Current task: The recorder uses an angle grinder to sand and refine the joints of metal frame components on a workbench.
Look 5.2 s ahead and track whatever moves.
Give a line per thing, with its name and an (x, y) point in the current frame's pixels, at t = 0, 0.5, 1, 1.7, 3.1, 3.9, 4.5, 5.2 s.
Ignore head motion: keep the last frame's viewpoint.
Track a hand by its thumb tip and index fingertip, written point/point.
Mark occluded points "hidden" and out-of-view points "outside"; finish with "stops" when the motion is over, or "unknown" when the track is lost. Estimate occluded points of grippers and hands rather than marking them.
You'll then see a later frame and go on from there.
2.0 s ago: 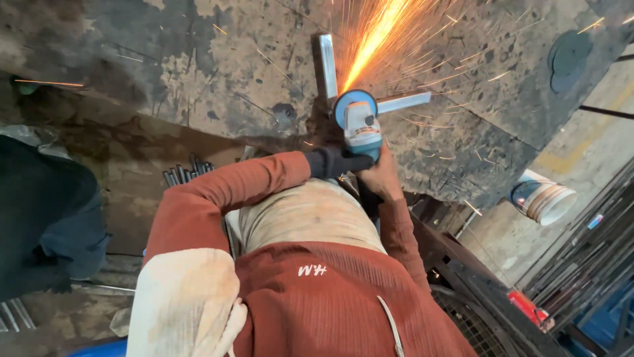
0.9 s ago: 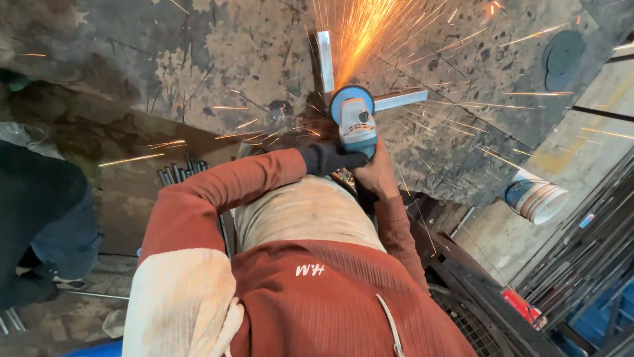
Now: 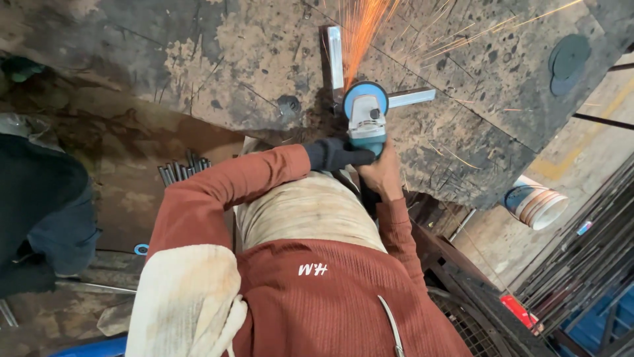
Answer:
teal angle grinder with blue disc: (369, 138) (362, 136) (362, 136) (361, 135) (357, 143) (353, 135) (357, 138) (358, 138)
right hand: (350, 156)/(373, 126) (348, 156)/(368, 129) (350, 155)/(371, 131) (349, 154)/(367, 127) (348, 167)/(350, 145) (346, 163)/(354, 140) (350, 168)/(352, 140) (346, 165)/(345, 146)

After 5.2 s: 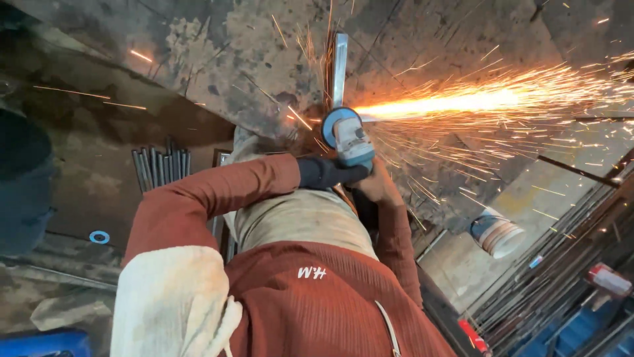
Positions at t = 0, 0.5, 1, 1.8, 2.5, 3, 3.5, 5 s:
teal angle grinder with blue disc: (357, 154) (354, 151) (362, 157) (359, 153) (357, 154) (361, 144) (386, 171) (423, 195)
L-shaped metal tube frame piece: (337, 103) (337, 103) (337, 103) (337, 103) (337, 103) (337, 103) (337, 103) (337, 87)
left hand: (360, 174)/(363, 176) (361, 170)/(363, 169) (365, 176)/(359, 179) (348, 161)/(351, 159) (355, 158)/(358, 157) (367, 156)/(369, 157) (382, 192)/(368, 191) (259, 101)/(248, 90)
right hand: (344, 179)/(344, 160) (344, 179)/(345, 157) (351, 182)/(361, 158) (347, 180)/(347, 159) (348, 179)/(353, 153) (351, 170)/(354, 149) (371, 189)/(373, 177) (405, 201)/(412, 194)

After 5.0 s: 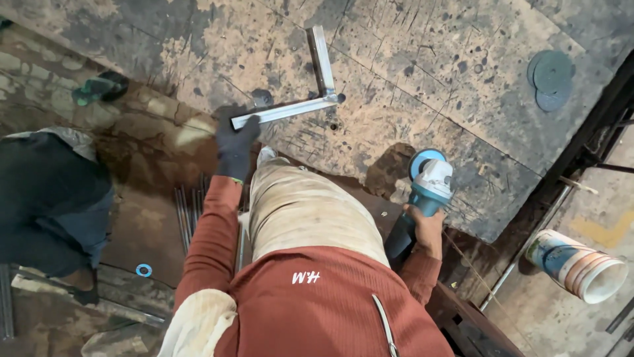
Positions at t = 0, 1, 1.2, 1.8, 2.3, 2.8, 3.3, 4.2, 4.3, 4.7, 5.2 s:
teal angle grinder with blue disc: (428, 198) (373, 164) (362, 154) (356, 151) (355, 155) (356, 153) (356, 154) (420, 192) (421, 194) (424, 197) (420, 193)
L-shaped metal tube frame piece: (322, 101) (308, 111) (308, 111) (308, 111) (308, 111) (308, 111) (308, 111) (348, 122) (353, 121) (322, 125) (325, 110)
left hand: (257, 122)/(248, 114) (309, 147)/(287, 135) (363, 175)/(354, 185) (364, 166)/(372, 172) (362, 169)/(370, 174) (363, 169)/(368, 175) (363, 167)/(370, 173) (316, 130)/(311, 109) (306, 119)/(305, 107) (273, 89)/(285, 84) (320, 46)/(330, 47)
right hand: (408, 206)/(417, 200) (362, 179)/(368, 165) (357, 169)/(365, 157) (345, 175)/(347, 155) (346, 177)/(344, 162) (347, 179)/(351, 156) (344, 177)/(348, 155) (399, 199)/(405, 190) stops

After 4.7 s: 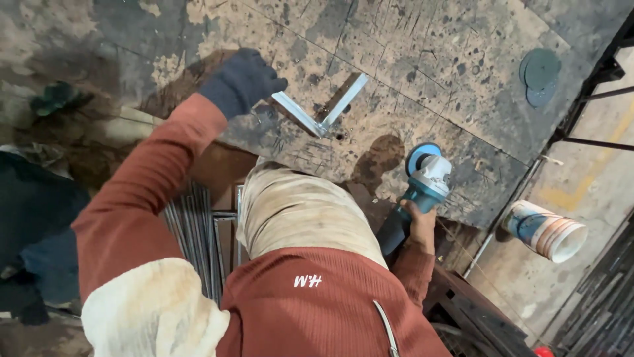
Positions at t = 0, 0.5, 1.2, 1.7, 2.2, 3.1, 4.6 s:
teal angle grinder with blue disc: (424, 193) (419, 189) (404, 177) (402, 176) (389, 174) (345, 156) (346, 160)
L-shaped metal tube frame piece: (319, 127) (320, 110) (331, 111) (322, 107) stops
left hand: (264, 90)/(276, 84) (311, 41)/(322, 42) (304, 38)/(312, 38) (322, 37)/(295, 9) (315, 54)/(300, 49) (350, 167)/(356, 169) (354, 173)/(359, 179)
right hand: (404, 202)/(409, 192) (400, 201)/(408, 188) (388, 193)/(398, 176) (386, 192)/(387, 182) (377, 189)/(384, 177) (340, 180)/(344, 159) (336, 185)/(334, 166)

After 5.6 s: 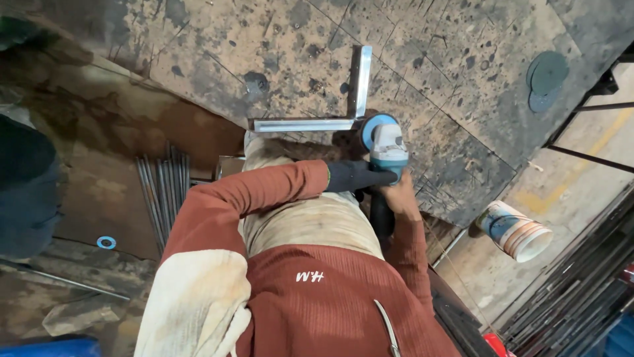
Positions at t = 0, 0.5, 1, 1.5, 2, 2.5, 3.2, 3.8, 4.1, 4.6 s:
teal angle grinder with blue disc: (389, 164) (380, 155) (391, 153) (402, 159) (401, 161) (421, 179) (418, 176) (417, 176) (421, 176) (434, 179)
L-shaped metal tube frame piece: (350, 122) (350, 122) (350, 122) (314, 110) (317, 102) (337, 26) (279, 33) (284, 65) (283, 68) (274, 74)
left hand: (392, 179)/(381, 185) (386, 171)/(386, 171) (376, 172)/(365, 167) (258, 98)/(262, 89) (275, 46)/(287, 41) (305, 86)/(305, 72) (315, 109)/(293, 93) (339, 129)/(342, 119) (333, 120)/(338, 119) (337, 108)/(345, 100)
right hand: (376, 179)/(381, 163) (368, 175)/(375, 159) (373, 171)/(383, 155) (386, 173)/(394, 159) (384, 176)/(388, 164) (400, 187)/(406, 175) (398, 186)/(411, 173) (398, 186)/(409, 174) (401, 186)/(413, 176) (410, 184)/(424, 174)

